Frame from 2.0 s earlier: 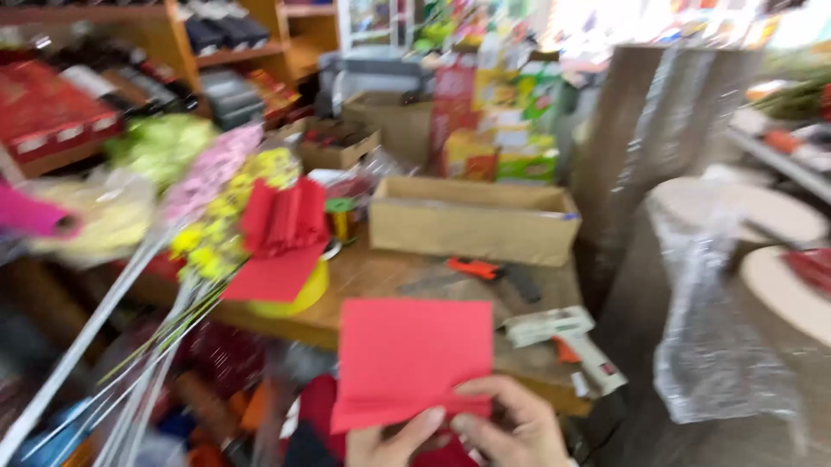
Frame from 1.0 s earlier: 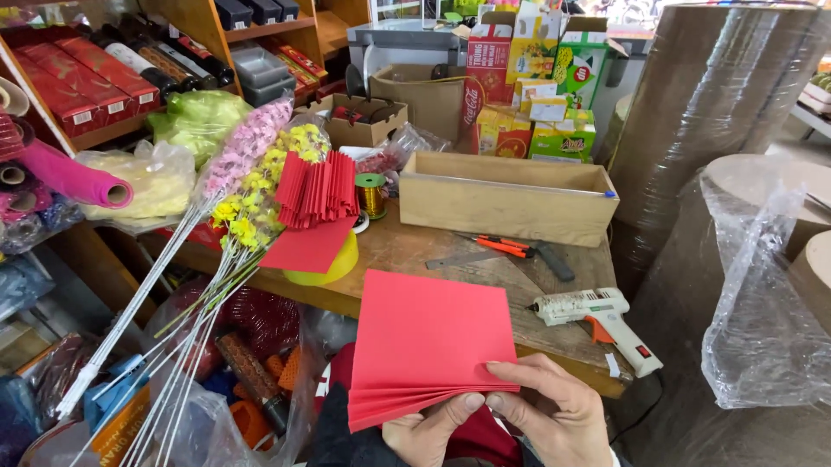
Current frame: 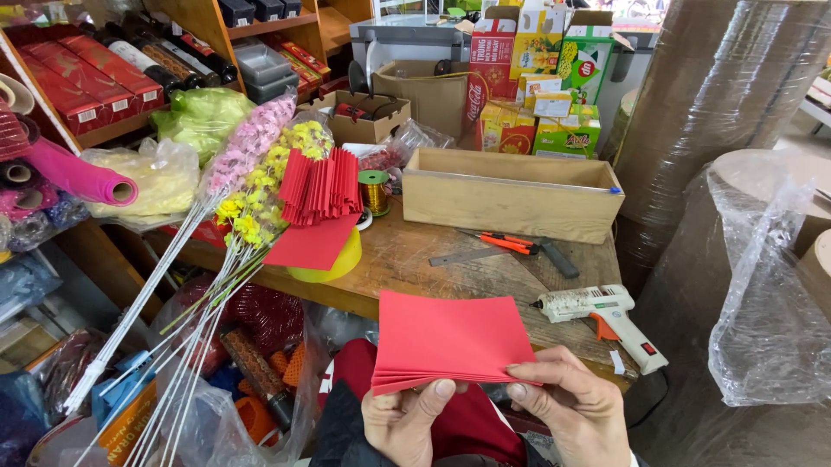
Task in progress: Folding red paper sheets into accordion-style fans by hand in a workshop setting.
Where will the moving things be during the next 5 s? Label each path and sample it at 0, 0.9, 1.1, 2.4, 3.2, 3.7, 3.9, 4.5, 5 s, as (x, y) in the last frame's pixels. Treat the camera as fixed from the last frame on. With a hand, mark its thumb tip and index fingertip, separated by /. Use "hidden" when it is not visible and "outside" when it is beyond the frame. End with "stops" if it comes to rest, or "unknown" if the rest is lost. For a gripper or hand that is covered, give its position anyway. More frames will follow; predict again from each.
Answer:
red paper sheet with accordion pleats: (452, 341) (442, 365) (438, 372) (454, 373) (461, 374) (459, 376) (467, 382) (445, 369) (437, 371)
left hand: (447, 378)/(443, 367) (470, 398)/(459, 374) (477, 399)/(464, 378) (468, 396)/(464, 386) (476, 396)/(471, 385) (471, 395)/(467, 384) (476, 396)/(470, 386) (451, 384)/(446, 366) (448, 392)/(448, 377)
right hand: (511, 392)/(510, 370) (489, 391)/(482, 380) (491, 392)/(487, 384) (487, 398)/(483, 379) (492, 394)/(479, 373) (488, 395)/(477, 375) (488, 390)/(477, 377) (499, 396)/(495, 379) (500, 408)/(502, 386)

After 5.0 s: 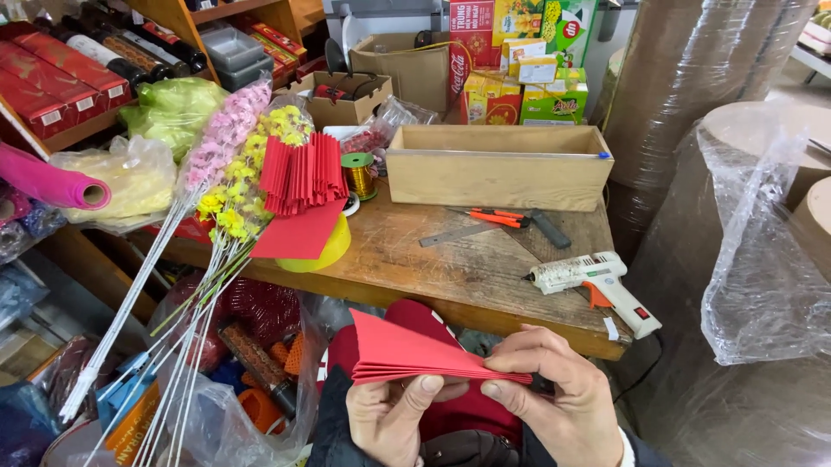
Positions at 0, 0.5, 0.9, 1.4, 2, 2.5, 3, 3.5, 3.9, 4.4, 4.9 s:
red paper sheet with accordion pleats: (422, 354) (439, 346) (485, 382) (423, 365) (534, 318) (436, 313) (449, 328) (470, 380) (471, 422) (478, 417) (483, 416)
left hand: (433, 375)/(434, 359) (412, 377)/(344, 321) (460, 365)/(461, 378) (400, 367)/(402, 366) (335, 355)/(332, 364) (416, 343)/(420, 317) (449, 368)/(444, 342) (437, 384)/(440, 370) (408, 417)/(421, 390) (474, 401)/(464, 391) (481, 391)/(480, 396)
right hand: (486, 387)/(487, 365) (497, 371)/(508, 367) (484, 383)/(479, 375) (579, 335)/(583, 329) (592, 309)/(588, 309) (501, 379)/(526, 304) (491, 373)/(483, 368) (518, 377)/(503, 368) (550, 389)/(509, 395) (524, 366)/(498, 337) (507, 377)/(496, 348)

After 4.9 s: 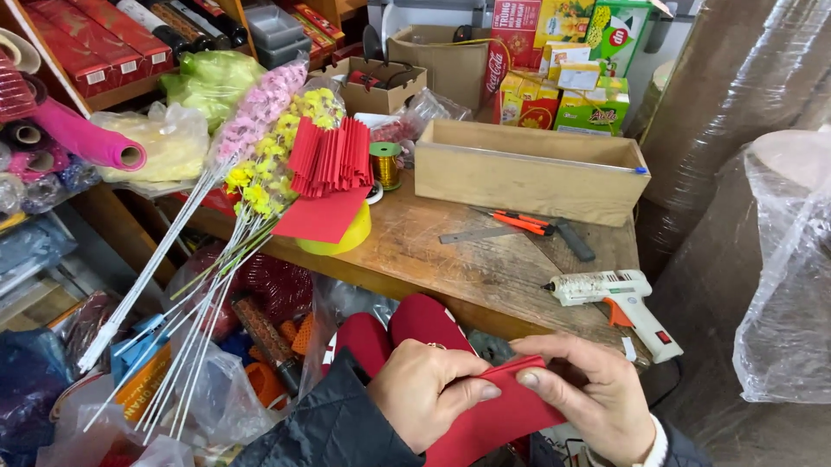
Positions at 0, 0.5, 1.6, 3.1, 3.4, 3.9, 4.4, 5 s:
red paper sheet with accordion pleats: (497, 413) (499, 414) (506, 412) (518, 379) (516, 378) (534, 379) (516, 397) (523, 411)
left hand: (500, 387)/(496, 393) (502, 382)/(469, 398) (505, 387)/(495, 390) (469, 385)/(476, 373) (449, 382)/(460, 371) (450, 357)/(439, 308) (488, 388)/(488, 374) (526, 358)/(527, 358)
right hand: (525, 377)/(517, 348) (525, 368)/(518, 359) (518, 382)/(534, 347) (563, 344)/(555, 343) (586, 336)/(576, 332) (600, 327)/(596, 324) (551, 352)/(545, 342) (541, 357)/(544, 331)

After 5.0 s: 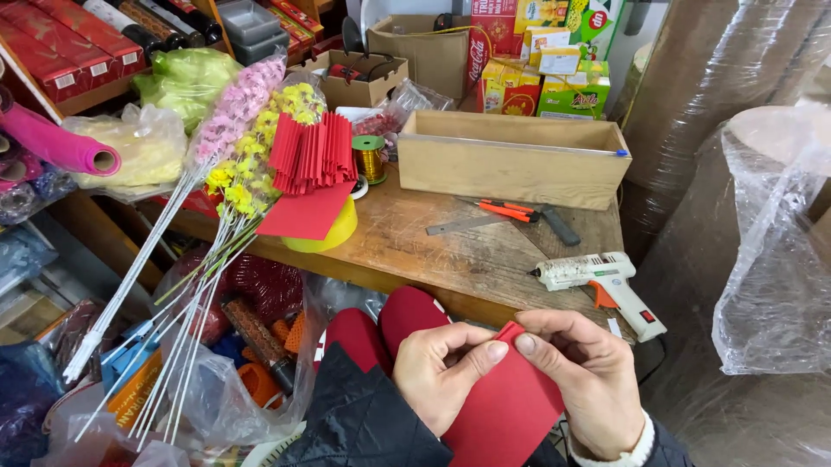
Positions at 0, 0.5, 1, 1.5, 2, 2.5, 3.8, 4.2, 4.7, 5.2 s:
red paper sheet with accordion pleats: (504, 400) (502, 398) (498, 405) (499, 375) (476, 365) (469, 386) (490, 377) (388, 290) (458, 304) (456, 334)
left hand: (504, 347)/(506, 347) (498, 346)/(495, 356) (498, 351)/(494, 361) (452, 362)/(459, 358) (445, 359)/(457, 349) (425, 367)/(437, 362) (439, 380)/(435, 378) (429, 317)/(419, 306) (419, 339)/(415, 319) (436, 373)/(437, 346)
right hand: (521, 345)/(523, 319) (514, 341)/(500, 331) (504, 342)/(500, 345) (548, 313)/(541, 328) (472, 373)/(468, 335) (529, 364)/(520, 360) (534, 338)/(528, 336) (485, 339)/(481, 300) (514, 325)/(520, 331) (493, 362)/(494, 359)

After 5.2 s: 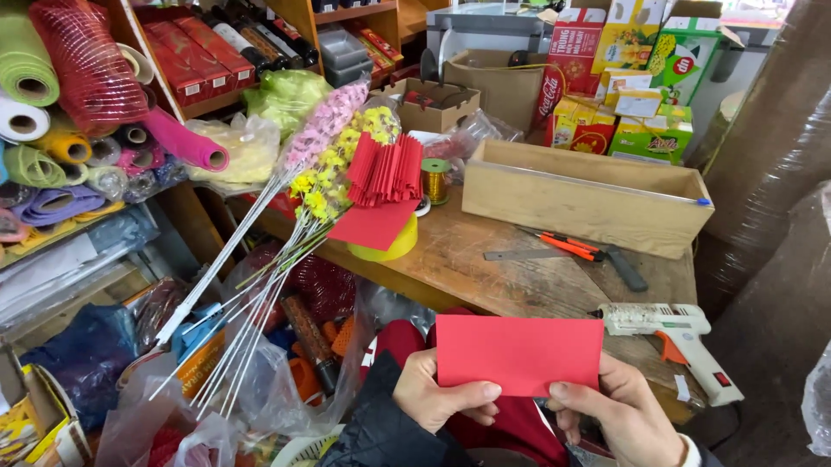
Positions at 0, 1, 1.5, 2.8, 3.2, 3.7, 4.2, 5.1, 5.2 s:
red paper sheet with accordion pleats: (518, 354) (520, 431) (525, 431) (535, 437) (538, 439) (522, 409) (522, 418) (535, 440) (534, 443)
left hand: (497, 387)/(497, 363) (470, 410)/(494, 413) (506, 455)/(512, 414) (503, 406)/(499, 400) (501, 407)/(502, 404) (514, 409)/(519, 413) (484, 395)/(490, 389) (540, 441)/(530, 382) (548, 416)/(520, 416)
right hand: (553, 389)/(554, 387) (613, 436)/(585, 429) (561, 420)/(545, 399) (572, 421)/(563, 409) (573, 423)/(563, 410) (521, 411)/(525, 407) (604, 406)/(599, 405) (565, 404)/(564, 401) (554, 400)/(555, 401)

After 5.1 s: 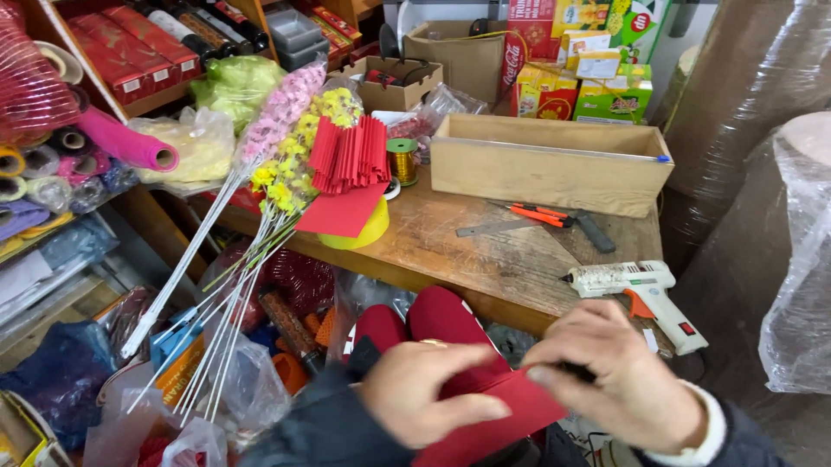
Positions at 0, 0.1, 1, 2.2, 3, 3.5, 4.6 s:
red paper sheet with accordion pleats: (500, 413) (501, 415) (474, 299) (492, 400) (500, 416) (515, 386) (519, 382)
left hand: (503, 413)/(495, 356) (513, 388)/(488, 391) (459, 326)/(455, 320) (446, 385)/(461, 383) (473, 433)/(484, 406) (472, 393)/(472, 359) (492, 385)/(482, 382)
right hand: (527, 374)/(527, 372) (517, 372)/(518, 373) (518, 342)/(512, 336) (591, 376)/(570, 383) (537, 396)/(525, 380) (533, 387)/(526, 374) (536, 391)/(533, 375)

